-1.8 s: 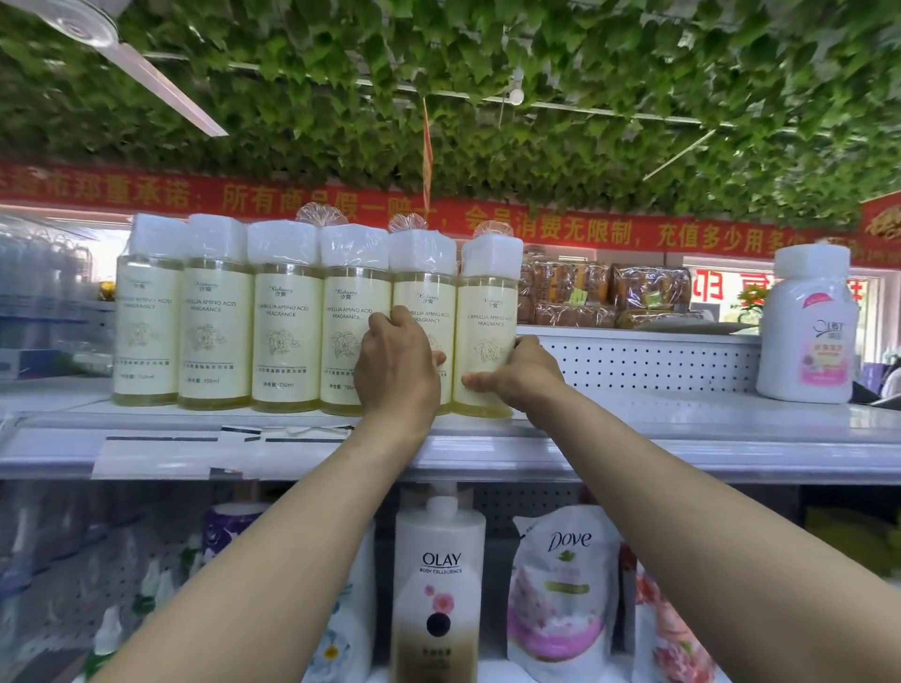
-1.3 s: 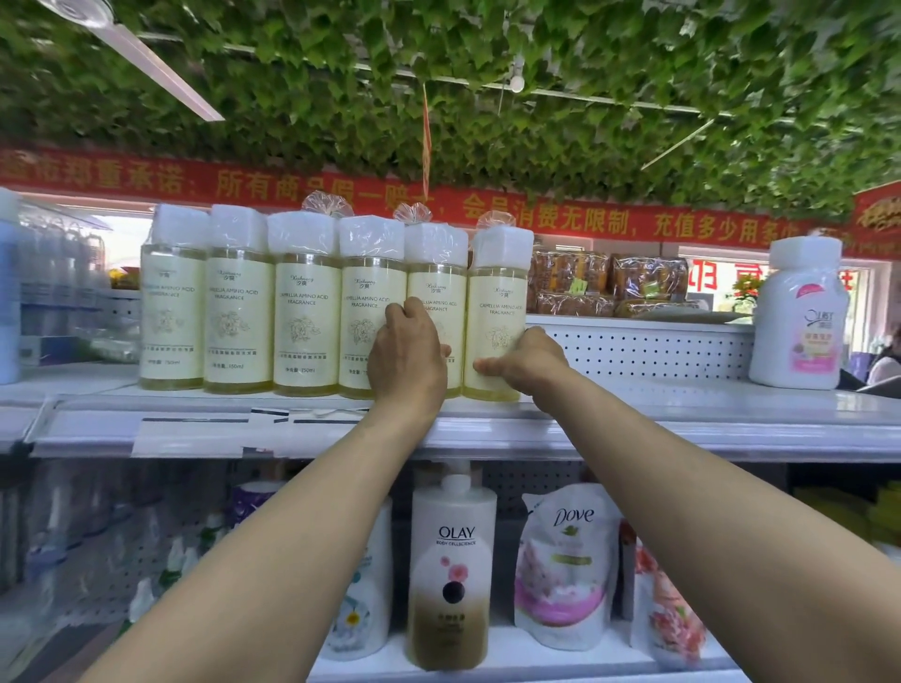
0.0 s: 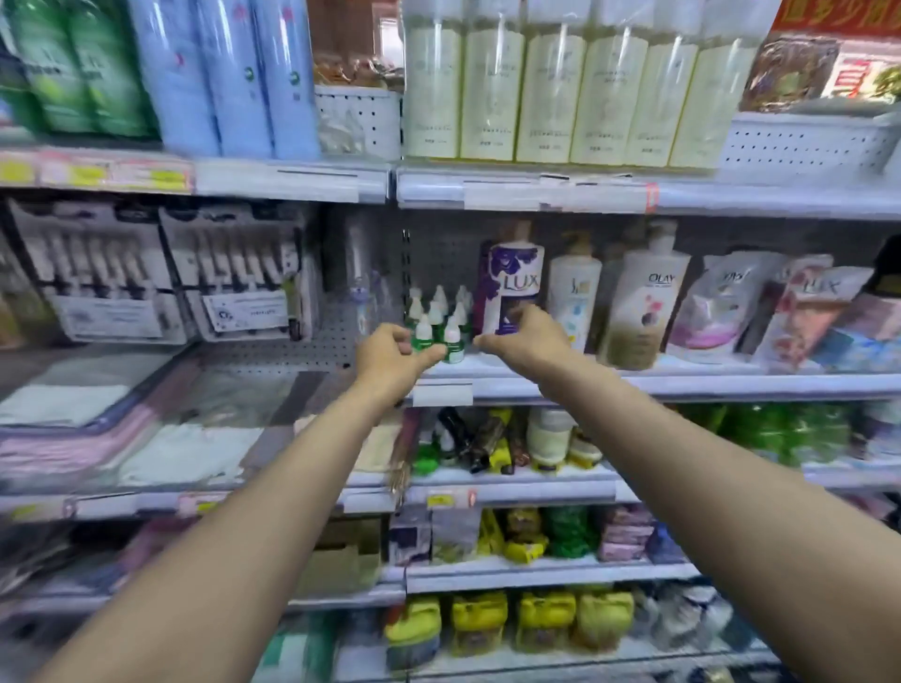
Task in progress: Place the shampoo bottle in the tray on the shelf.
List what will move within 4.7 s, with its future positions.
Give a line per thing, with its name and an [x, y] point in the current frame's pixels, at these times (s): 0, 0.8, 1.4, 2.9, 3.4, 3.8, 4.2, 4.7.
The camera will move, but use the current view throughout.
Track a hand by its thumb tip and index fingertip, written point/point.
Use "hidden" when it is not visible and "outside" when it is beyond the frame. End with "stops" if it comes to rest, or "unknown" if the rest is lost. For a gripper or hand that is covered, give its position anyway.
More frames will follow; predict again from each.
pale yellow shampoo bottle with white cap: hidden outside outside outside outside outside outside [412, 580]
pale yellow shampoo bottle with white cap: hidden outside outside outside outside outside outside [477, 561]
left hand: [445, 344]/[409, 337] [391, 628]/[363, 637] outside outside outside outside outside [437, 592]/[400, 571]
right hand: [473, 336]/[506, 324] [428, 625]/[454, 621] outside outside outside outside outside [452, 595]/[481, 539]

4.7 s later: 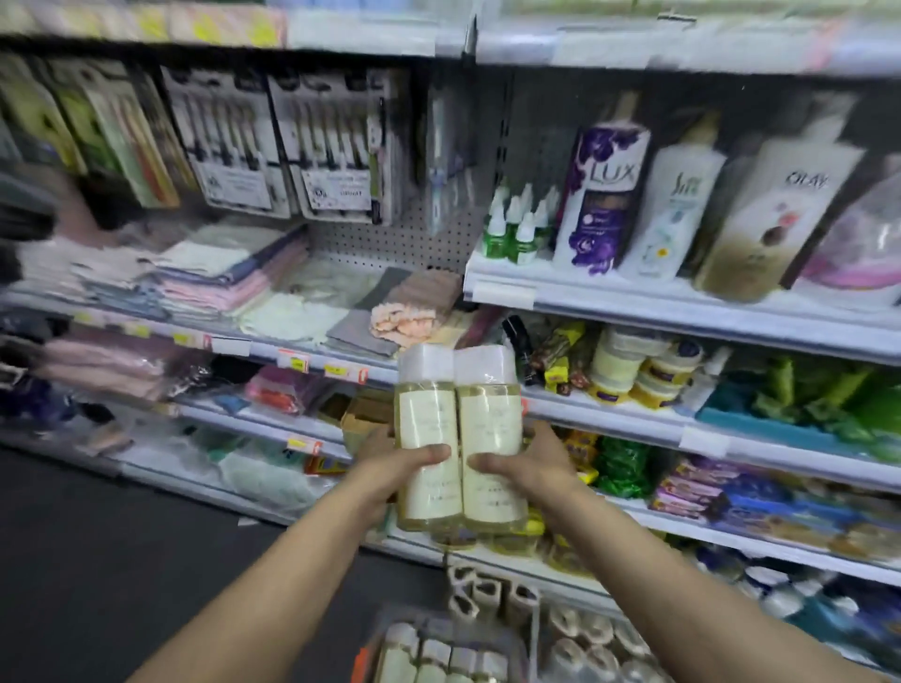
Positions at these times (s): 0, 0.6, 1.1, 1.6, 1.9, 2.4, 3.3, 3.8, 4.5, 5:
pale yellow shampoo bottle with white cap: [428, 438] [465, 185] [506, 58] [501, 5] outside outside outside outside outside outside
pale yellow shampoo bottle with white cap: [490, 439] [585, 181] [644, 71] outside outside outside outside outside outside outside
left hand: [451, 456]/[424, 434] [511, 212]/[453, 172] [596, 66]/[503, 29] [542, 1]/outside outside outside outside outside outside outside
right hand: [462, 461]/[506, 430] [546, 222]/[612, 176] [610, 114]/[683, 65] [587, 16]/outside outside outside outside outside outside outside

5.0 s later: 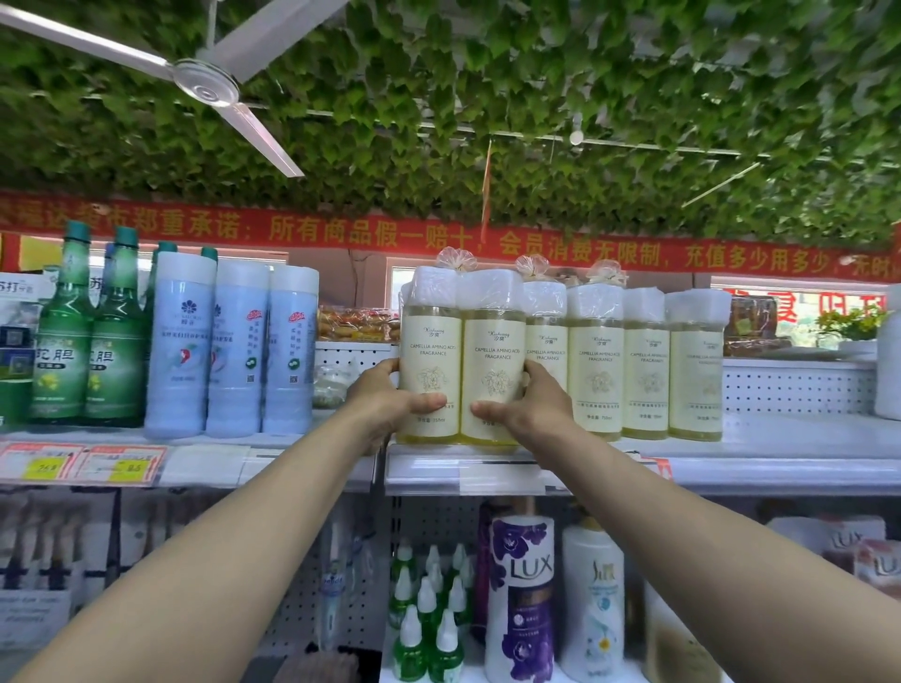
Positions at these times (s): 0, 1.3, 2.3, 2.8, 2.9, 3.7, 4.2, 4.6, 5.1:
left hand: [448, 403]/[410, 362] [450, 395]/[398, 388] outside outside outside outside outside outside unknown
right hand: [465, 406]/[502, 370] [498, 425]/[545, 398] outside outside outside outside outside outside unknown

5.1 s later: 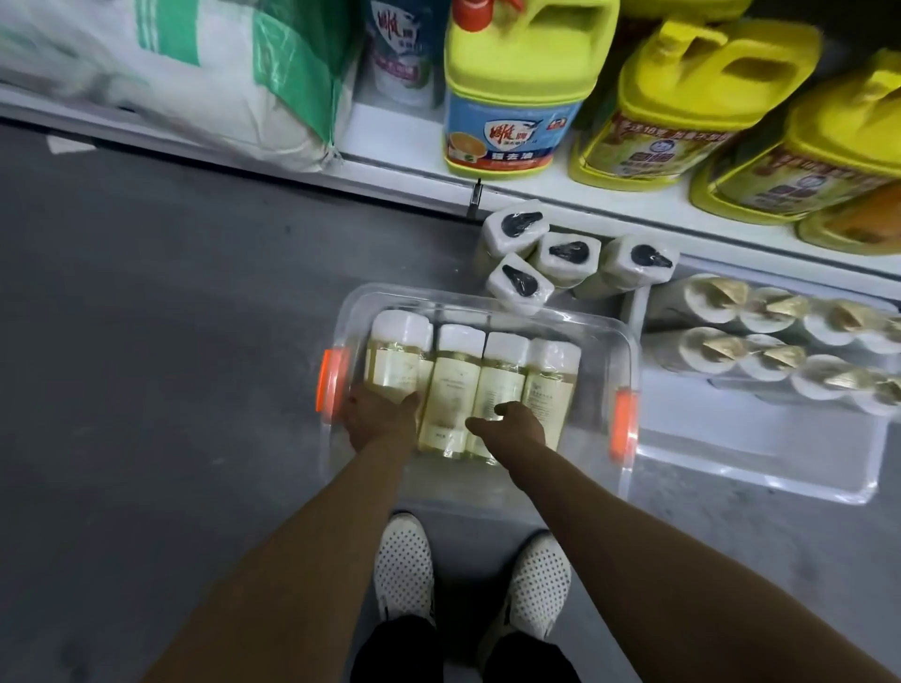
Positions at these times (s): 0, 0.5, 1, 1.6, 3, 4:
pale yellow shampoo bottle with white cap: [394, 373] [401, 377] [480, 389] [489, 390] hidden hidden
left hand: [415, 394]/[354, 388] [425, 409]/[364, 396] [506, 413]/[450, 403] [514, 415]/[449, 392] unknown
right hand: [471, 420]/[497, 410] [500, 420]/[529, 415] [527, 420]/[565, 415] [519, 405]/[567, 413] unknown

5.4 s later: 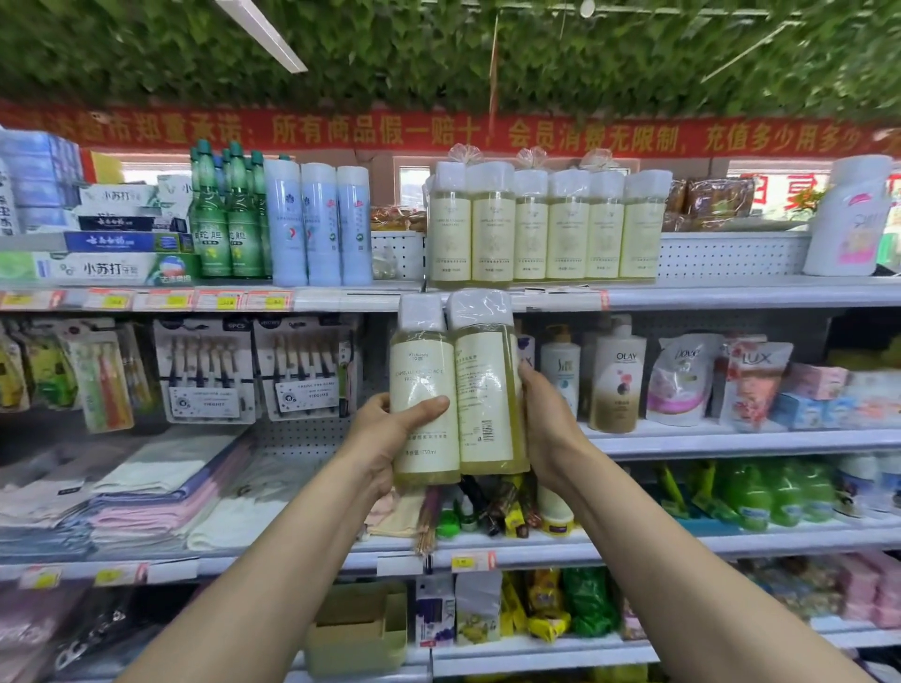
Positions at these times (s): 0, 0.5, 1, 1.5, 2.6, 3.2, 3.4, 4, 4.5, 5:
pale yellow shampoo bottle with white cap: [424, 391] [427, 399] [434, 382] [465, 370] [544, 276] [547, 213] [544, 218] [537, 225] stops
pale yellow shampoo bottle with white cap: [487, 384] [492, 389] [500, 383] [529, 368] [596, 276] [597, 215] [593, 218] [583, 224] stops
left hand: [451, 405]/[417, 397] [457, 412]/[424, 405] [461, 400]/[427, 386] [492, 382]/[460, 374] [583, 286]/[546, 280] [579, 223]/[543, 216] [576, 226]/[545, 219] [566, 233]/[524, 227] [563, 245]/[516, 228] [559, 257]/[519, 218]
right hand: [515, 366]/[482, 374] [475, 393]/[493, 377] [465, 380]/[497, 361] [533, 358]/[530, 346] [604, 271]/[597, 263] [606, 211]/[604, 199] [601, 212]/[602, 198] [590, 221]/[588, 211] [584, 249]/[587, 219] [580, 253]/[596, 227]

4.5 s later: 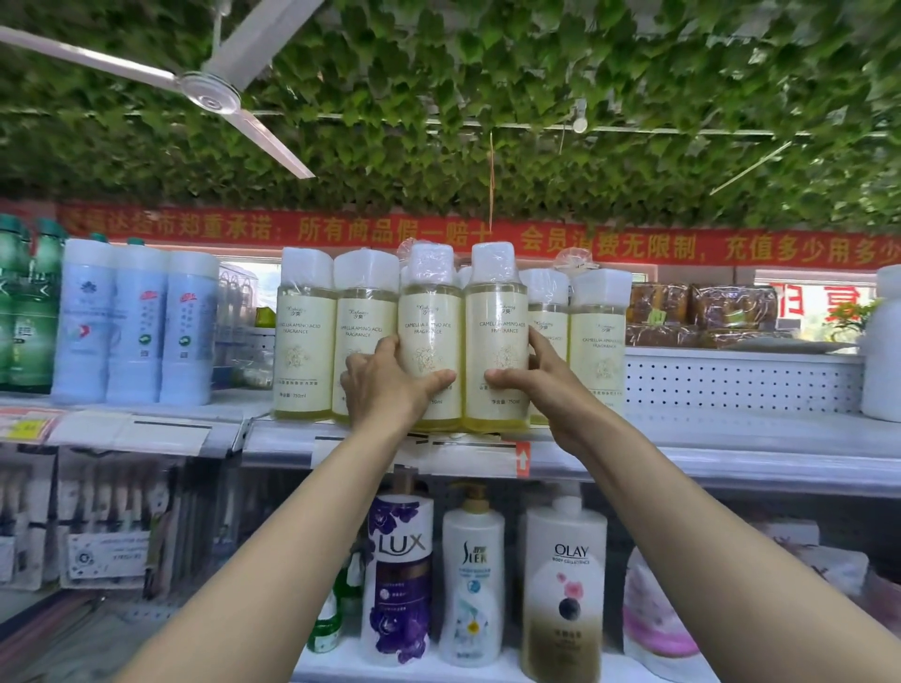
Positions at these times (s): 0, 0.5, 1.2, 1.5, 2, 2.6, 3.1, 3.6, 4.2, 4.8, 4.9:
left hand: [454, 368]/[396, 338] [452, 384]/[397, 325] [441, 382]/[393, 317] [444, 382]/[397, 314] [444, 387]/[397, 319] [442, 387]/[395, 322] [452, 384]/[387, 342] [391, 431]/[354, 411] outside outside outside
right hand: [485, 376]/[499, 330] [481, 381]/[518, 342] [478, 381]/[509, 344] [476, 382]/[504, 345] [472, 388]/[507, 351] [470, 388]/[505, 352] [468, 383]/[512, 361] [437, 445]/[493, 424] outside outside outside

